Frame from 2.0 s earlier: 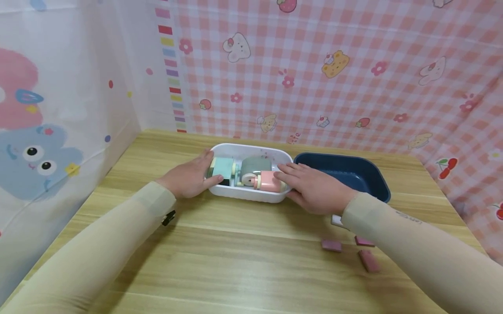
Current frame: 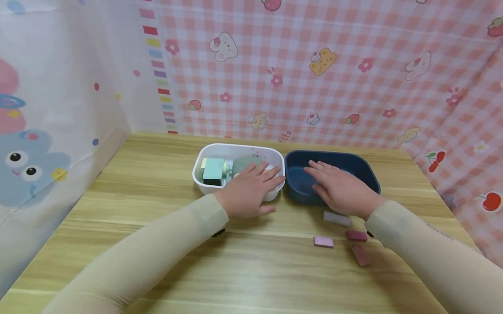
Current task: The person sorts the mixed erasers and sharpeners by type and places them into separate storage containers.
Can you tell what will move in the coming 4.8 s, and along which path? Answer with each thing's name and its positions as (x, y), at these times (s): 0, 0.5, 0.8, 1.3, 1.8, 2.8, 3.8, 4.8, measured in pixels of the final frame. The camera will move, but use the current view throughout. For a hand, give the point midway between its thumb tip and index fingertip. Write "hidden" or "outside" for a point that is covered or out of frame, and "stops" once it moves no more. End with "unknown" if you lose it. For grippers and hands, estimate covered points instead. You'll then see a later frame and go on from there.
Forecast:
dark gray eraser: hidden hidden (391, 238) (391, 238) (391, 238) (390, 238) (390, 240) (380, 218)
right hand: (305, 178) (314, 186) (326, 188) (352, 190) (369, 200) (381, 243) (380, 241) (366, 218)

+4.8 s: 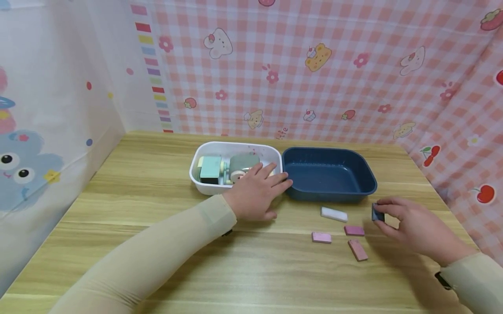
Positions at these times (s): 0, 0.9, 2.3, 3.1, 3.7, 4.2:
dark gray eraser: (377, 213) (345, 177) (325, 163) (315, 159) (308, 159) (298, 162)
right hand: (363, 214) (333, 186) (317, 171) (310, 169) (303, 167) (294, 167)

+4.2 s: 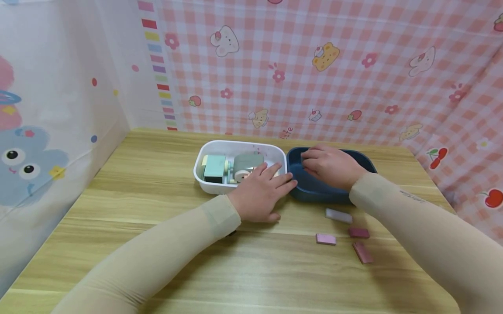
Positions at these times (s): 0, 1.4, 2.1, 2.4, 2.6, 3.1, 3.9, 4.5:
right hand: (299, 167) (304, 170) (318, 192) (320, 207) (316, 222) (317, 239) stops

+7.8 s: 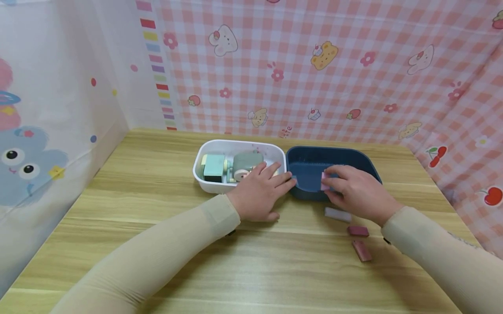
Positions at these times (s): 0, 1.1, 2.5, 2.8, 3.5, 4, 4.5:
light pink eraser: (325, 181) (322, 173) (319, 165) (319, 164) (315, 167) (308, 181) (308, 181)
right hand: (318, 188) (314, 179) (311, 170) (312, 170) (310, 171) (311, 174) (316, 172)

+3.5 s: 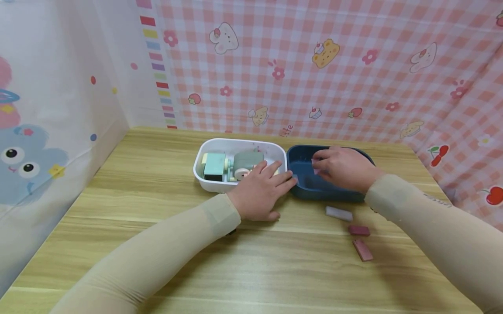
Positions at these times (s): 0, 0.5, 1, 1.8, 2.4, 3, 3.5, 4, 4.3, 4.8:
light pink eraser: (316, 167) (309, 180) stops
salmon pink eraser: (363, 249) (363, 249) (363, 249) (363, 249) (363, 249) (360, 248) (355, 245) (352, 245) (348, 243) (345, 236)
right hand: (311, 171) (312, 173) (317, 171) (341, 206) (355, 244) (353, 246) (349, 242) (346, 244) (344, 244) (342, 240)

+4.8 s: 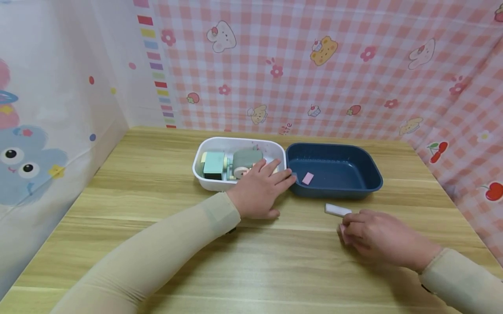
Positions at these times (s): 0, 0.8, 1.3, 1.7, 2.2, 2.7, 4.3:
salmon pink eraser: (344, 234) (341, 216) (338, 202) (335, 193) (333, 184) (329, 176) (320, 166)
right hand: (341, 237) (338, 221) (337, 212) (333, 200) (331, 192) (326, 184) (317, 173)

